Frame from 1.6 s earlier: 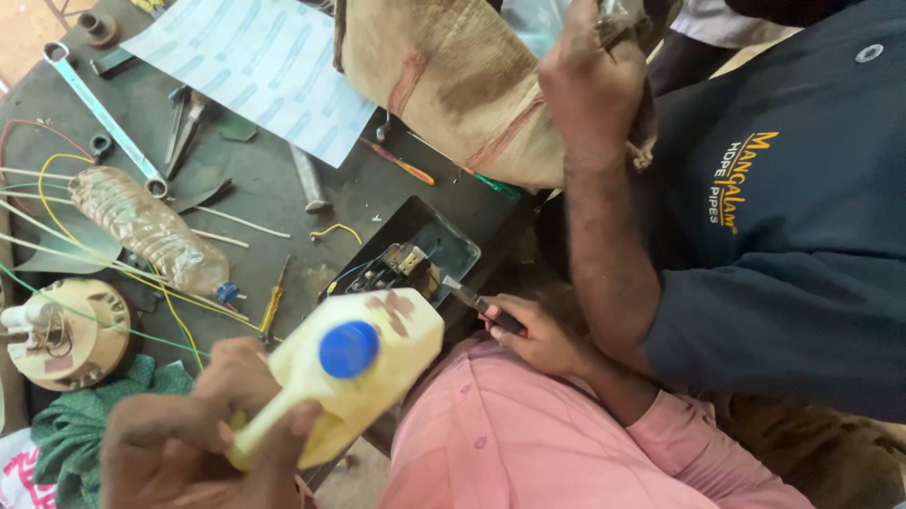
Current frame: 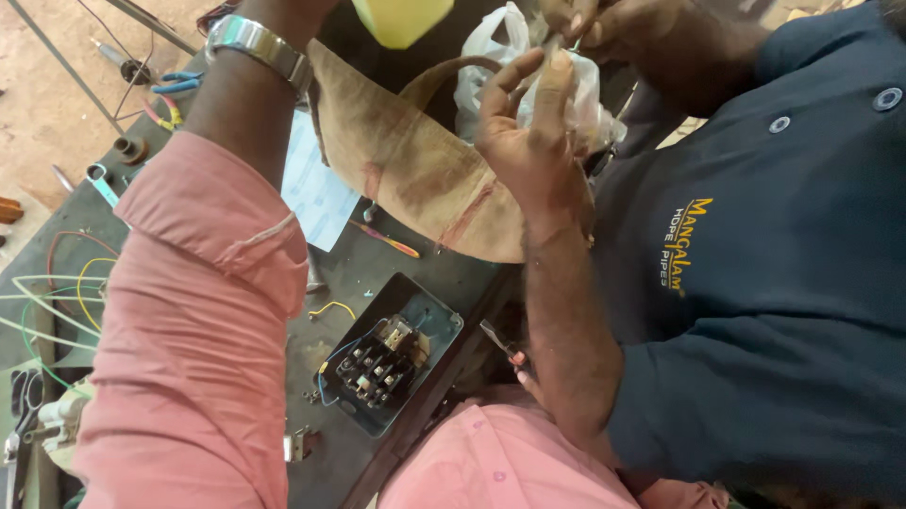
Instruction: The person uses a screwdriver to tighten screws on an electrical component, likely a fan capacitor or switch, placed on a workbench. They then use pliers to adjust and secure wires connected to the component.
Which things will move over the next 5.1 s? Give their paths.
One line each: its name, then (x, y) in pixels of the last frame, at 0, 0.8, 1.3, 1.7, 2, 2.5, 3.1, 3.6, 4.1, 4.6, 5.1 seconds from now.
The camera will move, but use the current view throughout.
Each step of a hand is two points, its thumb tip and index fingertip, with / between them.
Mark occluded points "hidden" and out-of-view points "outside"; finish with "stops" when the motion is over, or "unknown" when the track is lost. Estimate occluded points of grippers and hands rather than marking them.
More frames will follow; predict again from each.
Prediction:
combination pliers with red and black handles: (507, 349) (517, 324) (501, 355) (488, 390) (462, 397) (454, 377) (443, 357) (422, 337) (420, 336) (416, 336) (421, 331)
right hand: (567, 72)/(557, 73) (594, 61)/(583, 53) (604, 119)/(606, 107) (492, 412)/(481, 393) (470, 421)/(454, 399) (456, 402)/(441, 376) (445, 376)/(438, 337) (437, 359)/(431, 328) (433, 358)/(428, 327) (424, 356)/(424, 327) (429, 346)/(439, 330)

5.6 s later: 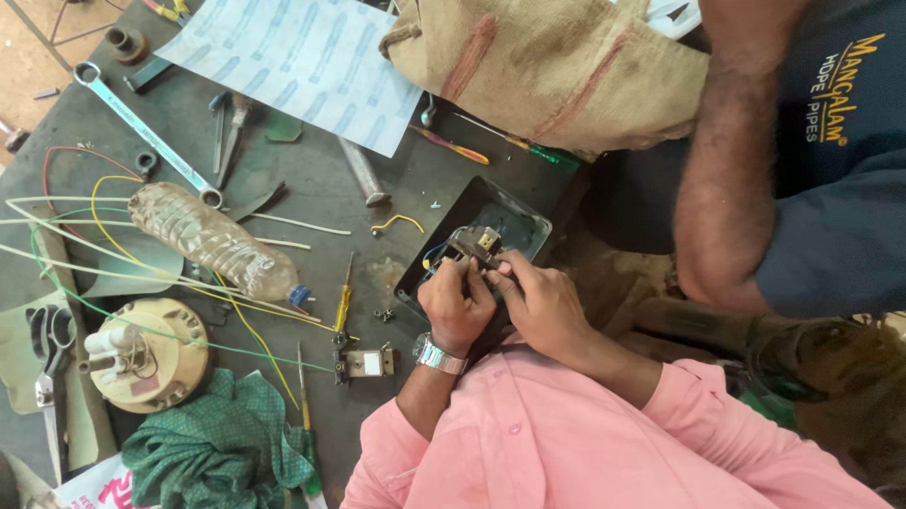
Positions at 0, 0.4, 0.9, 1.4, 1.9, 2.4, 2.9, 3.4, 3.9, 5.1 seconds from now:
combination pliers with red and black handles: (484, 256) (503, 239) (504, 266) (501, 270) (509, 279) (513, 279) (515, 284) (512, 271) (511, 272) (525, 266)
right hand: (495, 274)/(497, 264) (510, 258)/(511, 255) (512, 283)/(507, 253) (517, 290)/(497, 256) (518, 311)/(526, 298) (510, 310)/(522, 297) (516, 306)/(524, 302) (522, 296)/(514, 261) (519, 296)/(512, 261) (536, 278)/(542, 261)

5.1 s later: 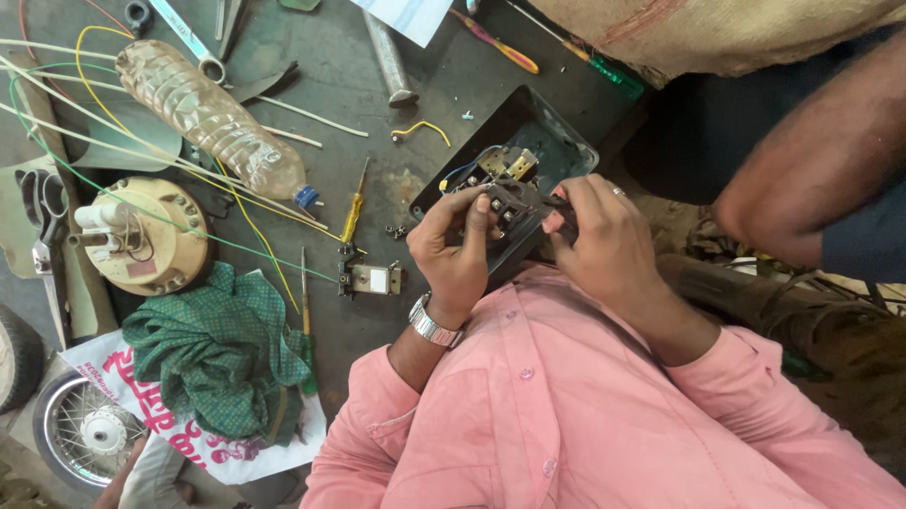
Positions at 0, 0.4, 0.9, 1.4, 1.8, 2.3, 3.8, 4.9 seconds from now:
combination pliers with red and black handles: (539, 204) (537, 238) (543, 238) (531, 239) (535, 238) (534, 239) (517, 212) (525, 241)
left hand: (483, 197)/(485, 188) (484, 201)/(484, 188) (477, 204)/(482, 194) (473, 207)/(478, 194) (475, 210)/(472, 198) (473, 210)/(473, 202) (474, 198)/(474, 189) (482, 198)/(484, 192)
right hand: (550, 219)/(560, 200) (544, 268)/(533, 264) (563, 287)/(538, 265) (536, 265)/(525, 270) (541, 265)/(528, 274) (544, 264)/(522, 264) (530, 236)/(515, 180) (516, 299)/(523, 272)

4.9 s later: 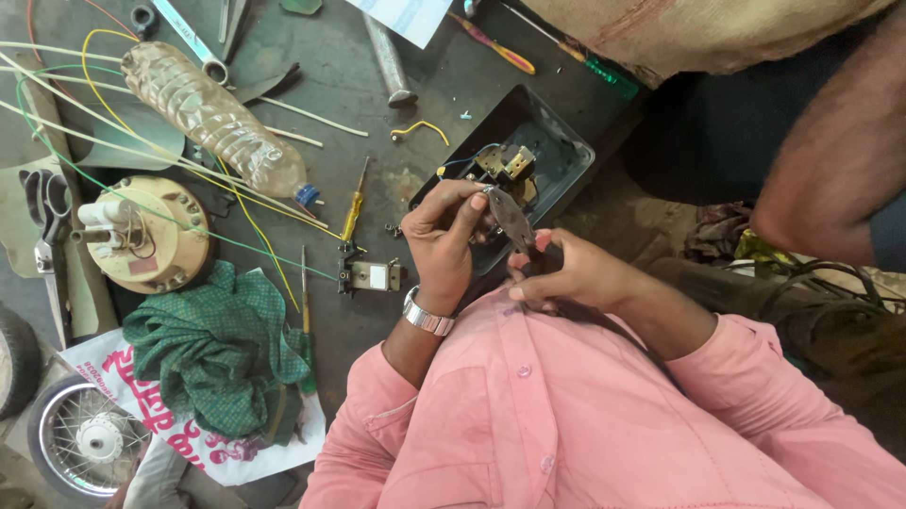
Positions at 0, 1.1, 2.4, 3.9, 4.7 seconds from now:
combination pliers with red and black handles: (524, 239) (612, 165) (520, 157) (566, 148) (505, 210)
tiny metal contact piece: (486, 189) (460, 202) (471, 206) (478, 204) (471, 182)
left hand: (480, 196)/(482, 190) (458, 204)/(453, 200) (462, 205)/(462, 203) (470, 207)/(471, 201) (464, 193)/(466, 180)
right hand: (515, 297)/(522, 270) (605, 191)/(611, 193) (500, 202)/(499, 185) (556, 181)/(551, 166) (511, 235)/(502, 195)

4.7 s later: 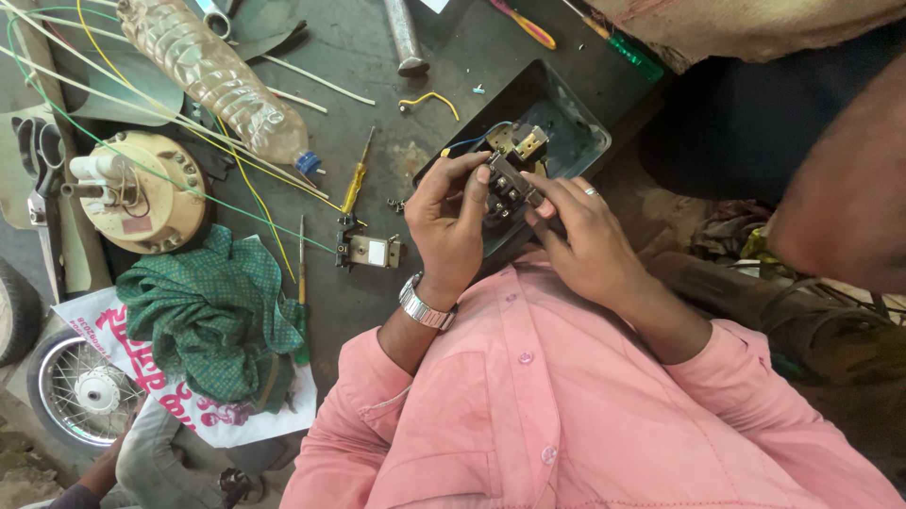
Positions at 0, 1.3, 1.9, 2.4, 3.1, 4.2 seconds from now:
right hand: (529, 218)/(524, 174) (530, 216)/(525, 175) (533, 215)/(530, 167) (522, 213)/(532, 201) (536, 212)/(530, 179) (518, 249)/(535, 236)

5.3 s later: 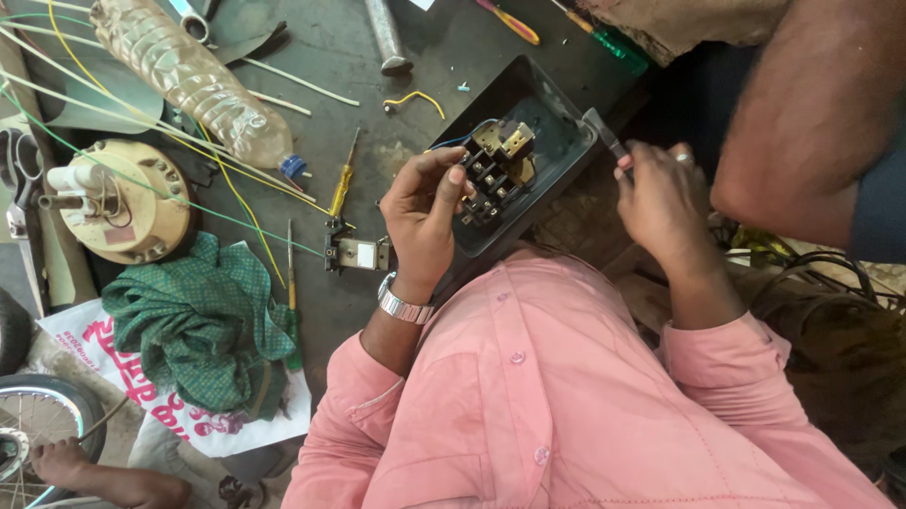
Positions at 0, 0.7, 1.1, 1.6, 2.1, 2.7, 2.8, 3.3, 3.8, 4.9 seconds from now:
combination pliers with red and black handles: (612, 144) (575, 163) (534, 142) (531, 162) (526, 185) (523, 193) (525, 188) (521, 189) (523, 192) (624, 126)
tiny metal contact piece: (464, 158) (473, 168) (482, 175) (477, 175) (481, 178) (483, 174) (483, 174) (480, 173) stops
left hand: (458, 172)/(460, 157) (464, 175)/(463, 166) (472, 176)/(469, 172) (470, 173)/(464, 172) (473, 182)/(472, 176) (477, 181)/(474, 172) (476, 181)/(474, 172) (475, 178)/(473, 169) (476, 178)/(474, 171) (471, 178)/(468, 164)
right hand: (622, 176)/(628, 157) (541, 196)/(539, 168) (489, 179)/(494, 147) (489, 187)/(499, 159) (535, 207)/(519, 171) (531, 210)/(515, 175) (531, 210)/(517, 175) (530, 205)/(517, 172) (515, 228)/(514, 194) (606, 164)/(613, 135)

